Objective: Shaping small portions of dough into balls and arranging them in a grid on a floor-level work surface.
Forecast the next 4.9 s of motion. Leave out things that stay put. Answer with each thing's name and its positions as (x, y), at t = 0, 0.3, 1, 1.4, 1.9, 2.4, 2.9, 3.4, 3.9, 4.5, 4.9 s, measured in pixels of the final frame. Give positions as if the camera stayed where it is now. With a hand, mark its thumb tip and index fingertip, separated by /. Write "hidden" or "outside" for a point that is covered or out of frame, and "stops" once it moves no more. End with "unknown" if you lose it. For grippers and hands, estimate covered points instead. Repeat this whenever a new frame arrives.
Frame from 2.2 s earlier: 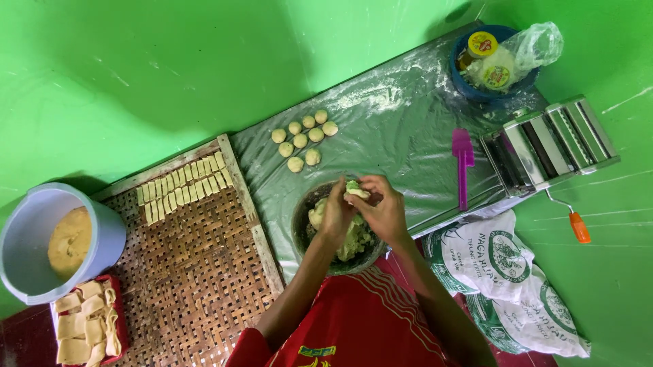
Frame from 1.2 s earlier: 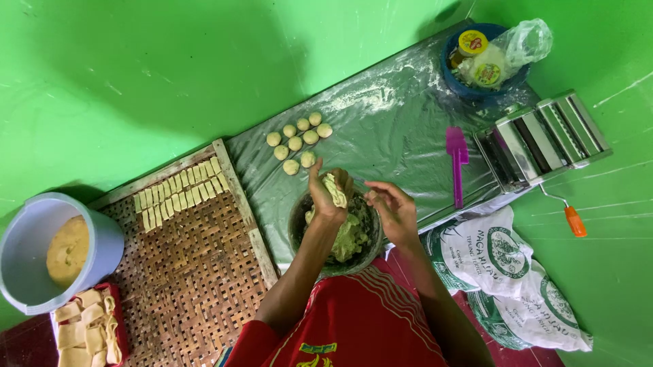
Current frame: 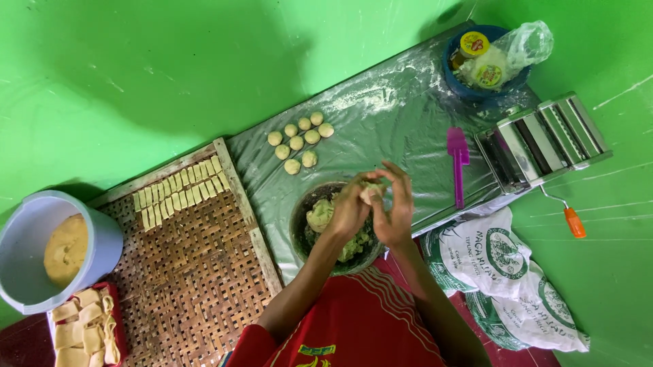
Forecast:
small pale dough ball: (371, 192) (374, 201) (352, 199) (341, 198) (343, 197) (345, 197) (344, 196) (337, 188) (358, 194) (355, 189) (347, 193)
left hand: (367, 187)/(380, 178) (328, 177)/(371, 171) (362, 181)/(371, 172) (335, 167)/(344, 192) (341, 171)/(350, 193) (344, 175)/(353, 191) (345, 175)/(352, 189) (335, 174)/(349, 162) (365, 167)/(379, 170) (365, 177)/(364, 196) (362, 176)/(358, 193)
right hand: (374, 185)/(376, 168) (363, 184)/(358, 166) (356, 197)/(349, 169) (351, 224)/(351, 208) (352, 227)/(354, 224) (344, 228)/(351, 225) (347, 228)/(353, 235) (361, 209)/(362, 202) (367, 188)/(369, 184) (369, 199)/(367, 194) (358, 204)/(357, 190)

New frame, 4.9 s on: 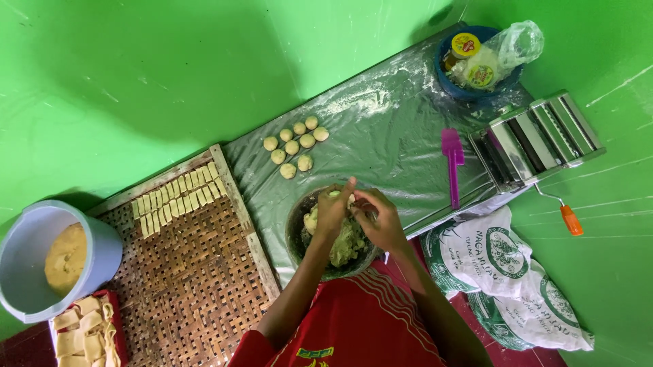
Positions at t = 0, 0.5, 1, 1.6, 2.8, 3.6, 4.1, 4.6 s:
small pale dough ball: (342, 196) (346, 197) (336, 196) (340, 199) hidden (377, 203) (370, 201) (371, 203)
left hand: (357, 179)/(353, 195) (359, 189)/(355, 197) (351, 198)/(344, 195) (341, 170)/(347, 197) (380, 181)/(384, 151) (375, 164)/(379, 128) (335, 155)/(347, 122) (338, 165)/(344, 123)
right hand: (353, 206)/(352, 193) (353, 204)/(359, 199) (359, 212)/(362, 209) (357, 229)/(349, 220) (375, 193)/(371, 163) (396, 184)/(394, 147) (382, 186)/(383, 149) (383, 198)/(381, 154)

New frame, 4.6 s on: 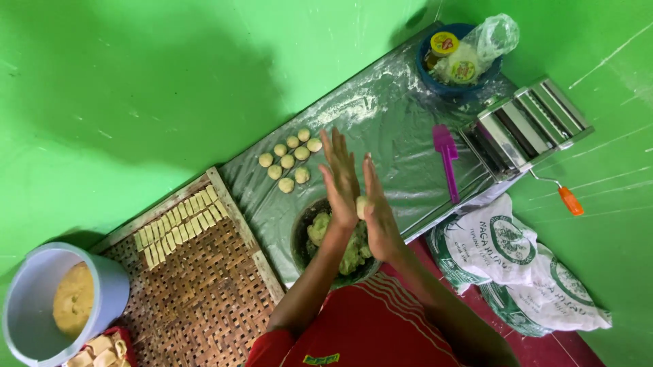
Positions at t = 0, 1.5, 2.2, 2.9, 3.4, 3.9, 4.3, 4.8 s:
small pale dough ball: (361, 207) (357, 213) (371, 207) (349, 204) (327, 166) (312, 161) (311, 163) (311, 166)
left hand: (325, 173)/(326, 131) (320, 180)/(337, 139) (342, 171)/(369, 158) (325, 177)/(346, 179) (310, 179)/(298, 166) (304, 172)/(299, 160) (306, 167)/(297, 164) (295, 163)/(290, 156)
right hand: (371, 200)/(366, 157) (371, 185)/(357, 149) (373, 185)/(365, 145) (343, 218)/(337, 191) (320, 175)/(323, 156) (306, 167)/(308, 150) (312, 171)/(311, 153) (328, 192)/(327, 185)

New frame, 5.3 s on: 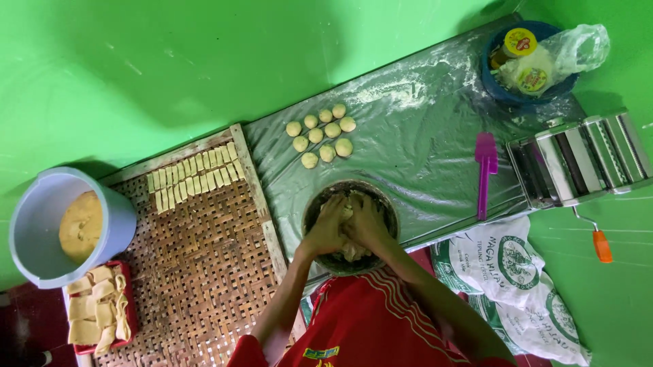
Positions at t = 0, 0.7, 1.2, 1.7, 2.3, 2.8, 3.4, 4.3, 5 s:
small pale dough ball: hidden (350, 209) (353, 212) (355, 220) (381, 211) (352, 211) (349, 207) (355, 210) (365, 211)
left hand: (347, 237)/(346, 198) (355, 228)/(339, 197) (353, 219)/(344, 191) (352, 224)/(351, 199) (363, 228)/(350, 194) (353, 219)/(348, 205) (345, 218)/(346, 188) (356, 221)/(355, 198) (341, 186)/(364, 185)
right hand: (346, 226)/(352, 198) (353, 218)/(354, 215) (356, 217)/(363, 225) (360, 220)/(370, 234) (383, 191)/(365, 192) (350, 210)/(360, 209) (349, 213)/(355, 199) (364, 205)/(361, 203) (369, 197)/(362, 173)

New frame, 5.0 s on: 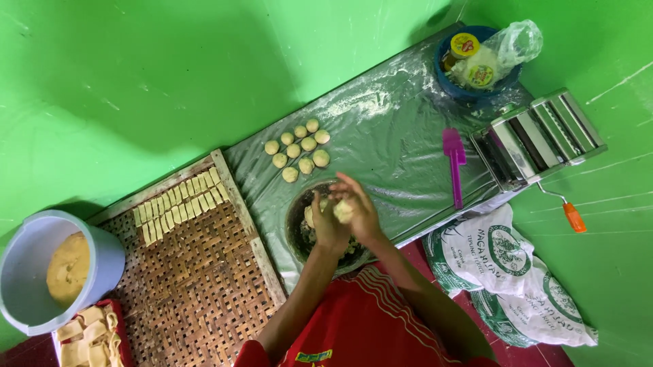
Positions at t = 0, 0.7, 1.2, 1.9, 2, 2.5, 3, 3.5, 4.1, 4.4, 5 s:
small pale dough ball: (344, 210) (336, 202) (337, 189) (332, 195) (340, 200) (343, 196) (338, 203) (349, 195) (345, 204) (350, 203) (366, 194)
left hand: (320, 191)/(342, 188) (315, 165)/(327, 195) (348, 180)/(350, 187) (325, 173)/(337, 188) (334, 178)/(345, 191) (356, 184)/(362, 187) (331, 180)/(344, 200) (360, 186)/(365, 178) (344, 181)/(354, 198) (350, 178)/(359, 198) (324, 176)/(369, 169)
right hand: (345, 196)/(336, 175) (334, 221)/(332, 204) (337, 219)/(341, 219) (360, 199)/(359, 186) (358, 199)/(359, 189) (355, 196)/(357, 197) (378, 200)/(374, 183) (372, 196)/(369, 179) (369, 198)/(366, 186) (369, 198)/(365, 187) (369, 188)/(366, 185)

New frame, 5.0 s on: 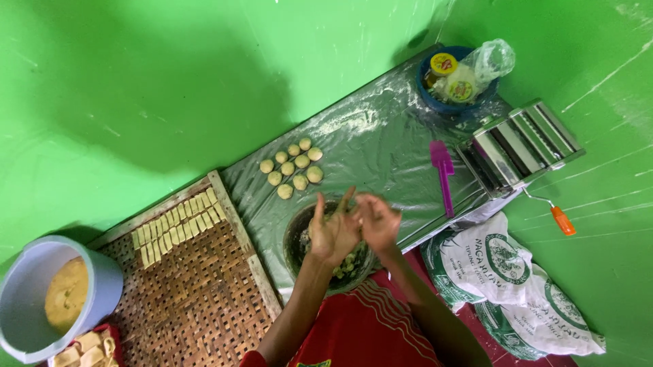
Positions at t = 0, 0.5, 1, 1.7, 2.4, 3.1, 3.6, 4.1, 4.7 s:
small pale dough ball: (356, 207) (370, 198) (373, 203) (384, 206) (377, 206) hidden hidden hidden hidden
left hand: (314, 191)/(359, 183) (389, 192)/(381, 173) (353, 163)/(391, 175) (382, 184)/(383, 156) (367, 195)/(368, 162) (343, 230)/(340, 210) (350, 187)/(357, 160) (356, 199)/(366, 178) (335, 188)/(347, 174)
right hand: (360, 201)/(356, 198) (397, 178)/(392, 168) (418, 185)/(395, 169) (396, 180)/(389, 148) (393, 177)/(378, 146) (338, 220)/(330, 201) (360, 202)/(364, 166) (362, 198)/(366, 166) (369, 200)/(361, 175)

